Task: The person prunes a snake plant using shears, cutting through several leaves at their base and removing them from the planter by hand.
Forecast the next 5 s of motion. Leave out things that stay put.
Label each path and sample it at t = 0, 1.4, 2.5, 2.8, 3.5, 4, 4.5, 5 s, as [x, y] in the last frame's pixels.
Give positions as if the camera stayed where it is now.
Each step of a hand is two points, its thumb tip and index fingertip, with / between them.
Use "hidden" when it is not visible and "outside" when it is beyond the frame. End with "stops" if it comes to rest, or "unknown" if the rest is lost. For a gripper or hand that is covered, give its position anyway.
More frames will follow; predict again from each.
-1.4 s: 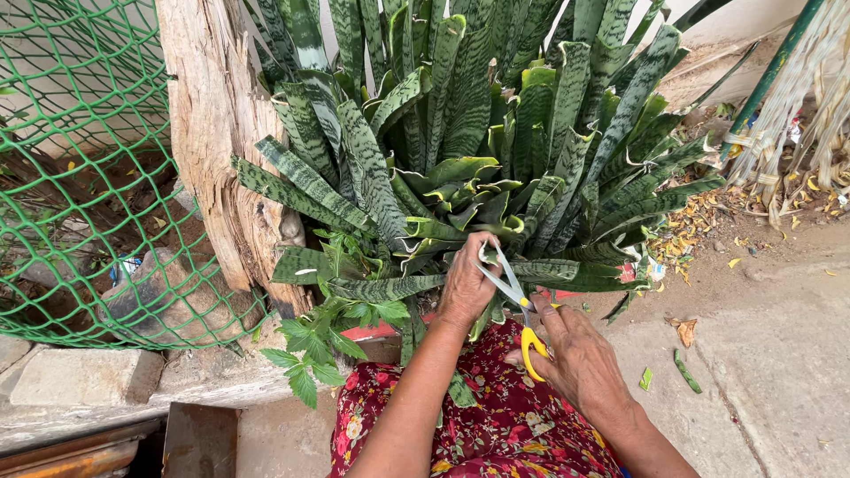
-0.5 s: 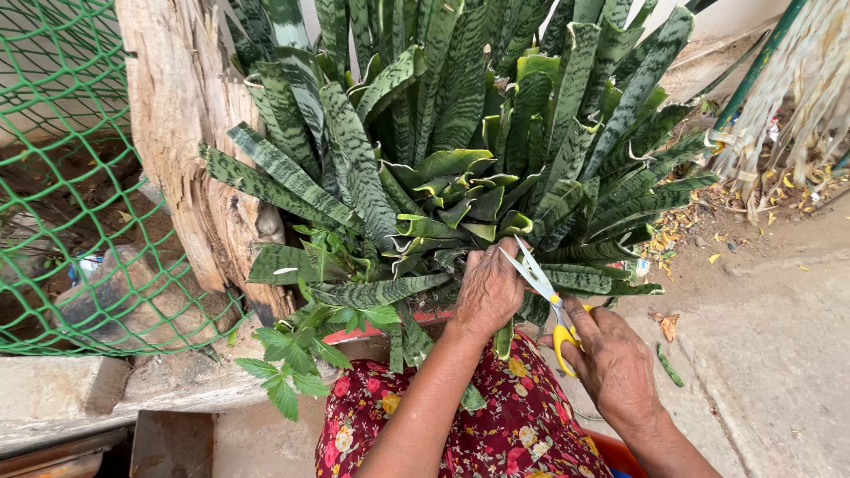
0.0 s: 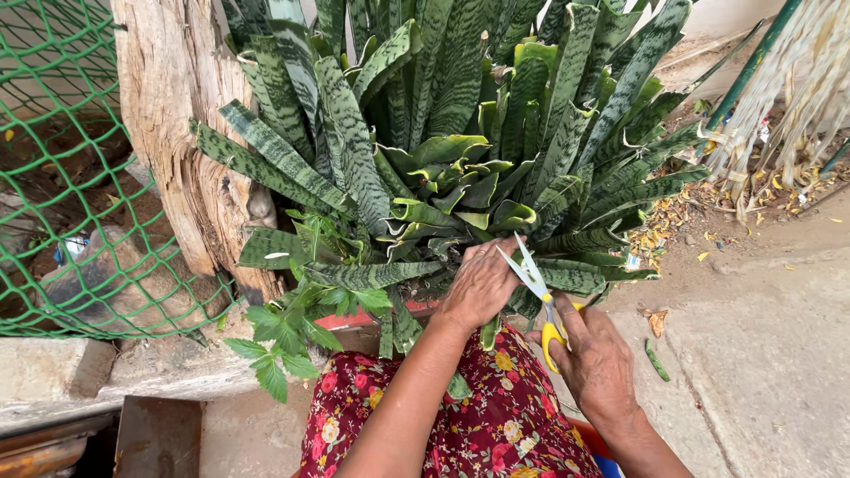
left hand: [517, 268]/[522, 235] [504, 269]/[505, 240] [495, 259]/[502, 236] [493, 262]/[501, 236] [492, 267]/[501, 244] [487, 264]/[502, 236] stops
right hand: [551, 343]/[560, 295] [510, 359]/[547, 298] [545, 348]/[560, 293] [549, 341]/[558, 289] [550, 343]/[567, 299] [538, 332]/[552, 299] [552, 345]/[558, 288] [541, 334]/[546, 278]

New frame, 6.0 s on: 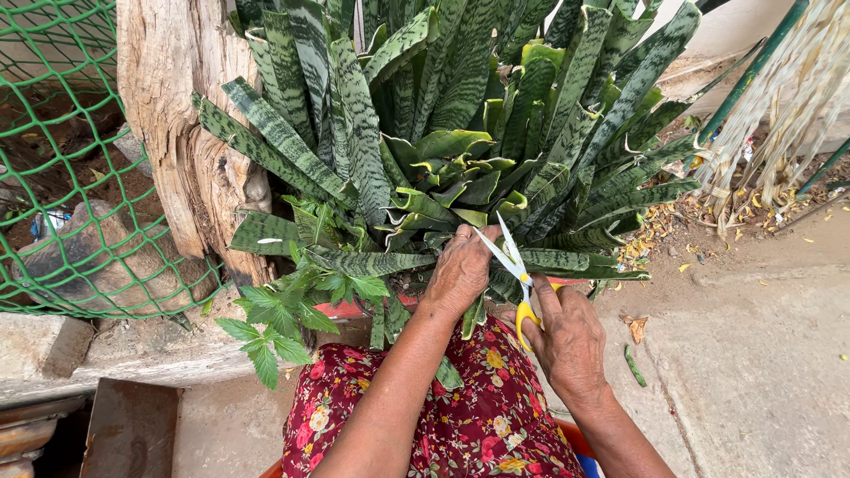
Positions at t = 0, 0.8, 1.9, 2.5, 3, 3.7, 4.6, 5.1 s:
yellow-handled scissors: [525, 281] [528, 281] [535, 299] [533, 296] [542, 295] [609, 311] [565, 319] [558, 326]
left hand: [481, 254]/[501, 229] [487, 253]/[505, 229] [481, 262]/[503, 235] [478, 262]/[501, 237] [482, 263]/[494, 237] [538, 253]/[539, 199] [525, 290]/[513, 273] [520, 300]/[501, 290]
right hand: [526, 324]/[539, 277] [523, 322]/[546, 276] [539, 347]/[550, 289] [527, 335]/[541, 308] [519, 347]/[551, 291] [576, 358]/[589, 306] [550, 379]/[562, 317] [558, 385]/[556, 324]

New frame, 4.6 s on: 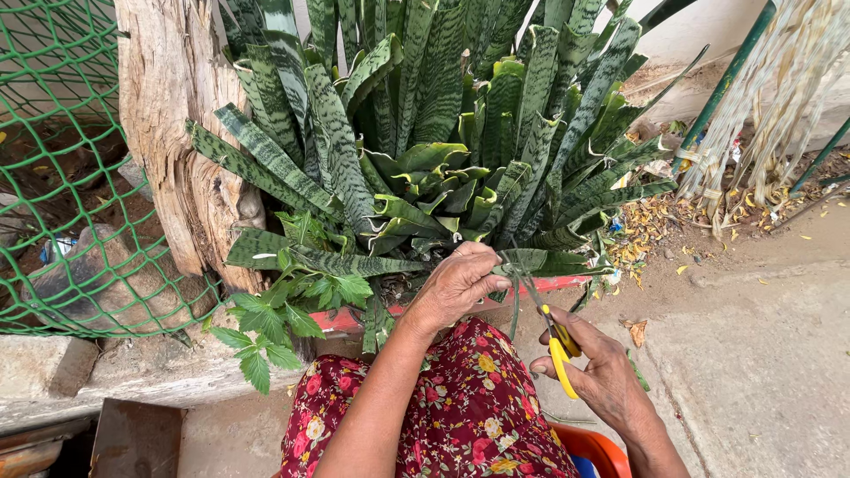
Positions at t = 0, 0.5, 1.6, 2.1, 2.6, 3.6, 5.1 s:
yellow-handled scissors: [546, 312] [541, 319] [556, 306] [588, 306] [567, 301] [567, 303] [593, 327]
short snake plant leaf: [538, 262] [538, 262] [538, 262] [538, 262] [552, 262] [546, 265] [559, 275]
left hand: [505, 285]/[494, 271] [502, 296]/[485, 288] [504, 293]/[505, 278] [512, 284]/[501, 224] [523, 291]/[533, 255] [512, 273]/[508, 264] [546, 265]/[548, 262]
right hand: [534, 370]/[545, 311] [542, 375]/[540, 318] [555, 354]/[549, 323] [577, 360]/[566, 295] [538, 355]/[582, 286] [555, 350]/[564, 307] [577, 387]/[599, 320]

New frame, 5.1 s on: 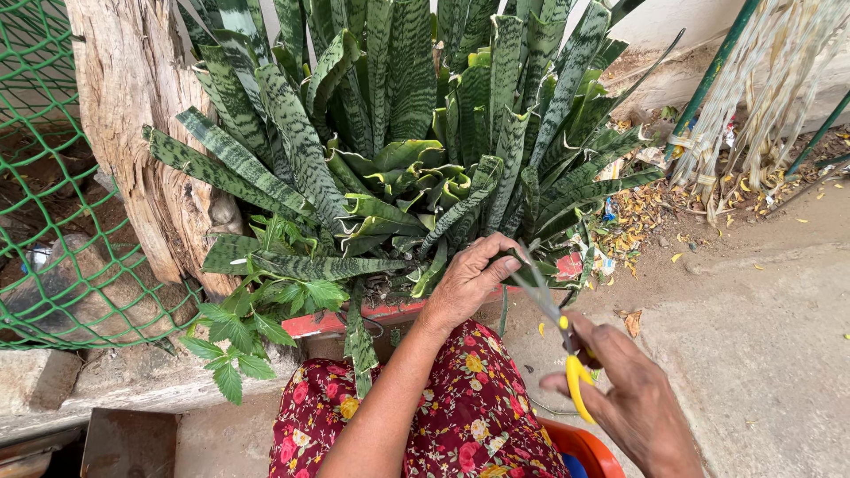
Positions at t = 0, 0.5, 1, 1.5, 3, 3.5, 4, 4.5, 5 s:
yellow-handled scissors: [563, 324] [559, 306] [563, 311] [641, 286] [599, 296] [585, 314] [606, 322] [545, 316] [542, 312]
short snake plant leaf: [531, 271] [533, 276] [533, 280] [530, 265] [523, 258] [486, 242] [487, 228] stops
left hand: [517, 262]/[520, 258] [519, 267]/[522, 260] [525, 277]/[522, 268] [520, 260]/[522, 249] [527, 268]/[523, 262] [495, 253]/[489, 245] [489, 243]/[486, 242] stops
right hand: [547, 385]/[569, 316] [545, 361]/[569, 304] [557, 361]/[574, 317] [604, 330]/[632, 285] [579, 352]/[597, 299] [580, 372]/[586, 317] [608, 371]/[618, 317] [546, 364]/[550, 309] [550, 355]/[548, 319]

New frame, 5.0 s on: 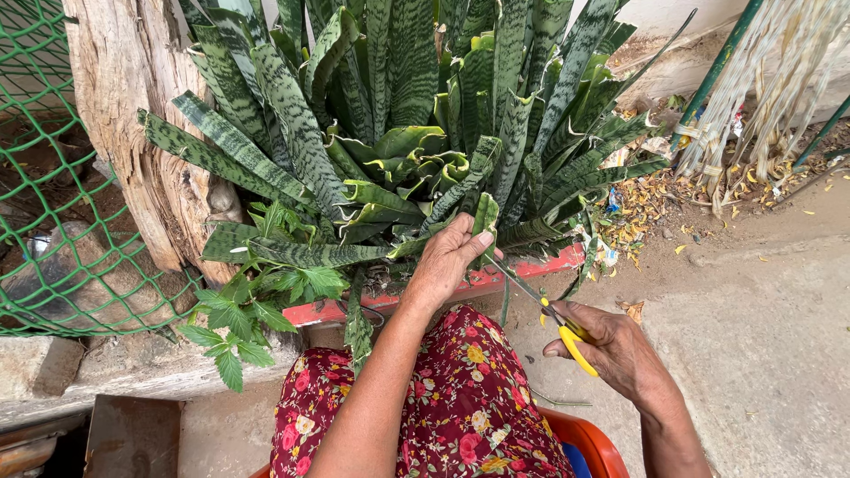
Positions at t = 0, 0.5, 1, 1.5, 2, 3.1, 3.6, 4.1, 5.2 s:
yellow-handled scissors: [545, 304] [571, 288] [565, 297] [562, 300] [566, 299] [574, 313] [587, 314] [653, 249] [568, 29]
short snake plant leaf: [485, 215] [497, 224] [517, 256] [520, 261] [523, 257] [527, 273] [540, 276] [536, 252] [536, 252]
left hand: [489, 233]/[491, 234] [496, 244]/[498, 240] [510, 275]/[509, 272] [516, 279]/[510, 273] [517, 278]/[505, 269] [521, 285]/[528, 269] [531, 280]/[534, 273] [515, 261]/[523, 240] outside
right hand: [552, 347]/[551, 311] [567, 333]/[567, 294] [554, 361]/[558, 300] [555, 357]/[553, 304] [564, 348]/[561, 307] [573, 374]/[576, 317] [592, 364]/[591, 318] [616, 305]/[632, 248] [558, 108]/[573, 46]

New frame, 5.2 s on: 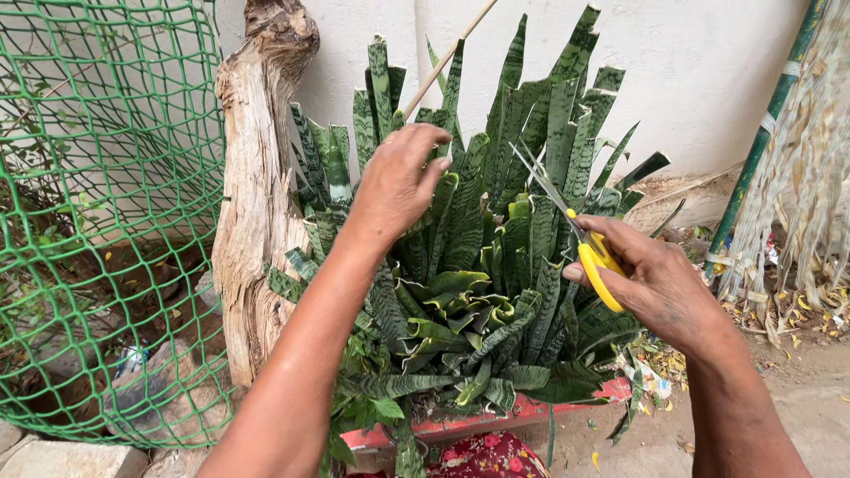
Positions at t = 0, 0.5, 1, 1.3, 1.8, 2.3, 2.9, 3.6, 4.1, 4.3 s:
yellow-handled scissors: [571, 216] [540, 191] [642, 198] [680, 177] [643, 179] [652, 248] [630, 263] [627, 278] [621, 273] [613, 276]
tall snake plant leaf: hidden hidden [545, 109] [549, 112] [569, 142] [588, 214] [586, 230] [589, 228] [584, 232] [580, 234]
left hand: [450, 158]/[448, 138] [476, 172]/[468, 150] [542, 112]/[545, 95] [550, 127]/[553, 92] [576, 152]/[581, 137] [592, 220]/[592, 233] [587, 240]/[586, 251] [589, 240]/[586, 253] [589, 246]/[584, 260] [587, 247]/[583, 258]
right hand: [570, 273]/[578, 225] [536, 230]/[552, 199] [656, 243]/[647, 207] [680, 224]/[674, 192] [631, 222]/[632, 193] [639, 296]/[662, 249] [629, 304]/[633, 272] [599, 319]/[620, 278] [597, 313]/[614, 274] [591, 319]/[614, 284]

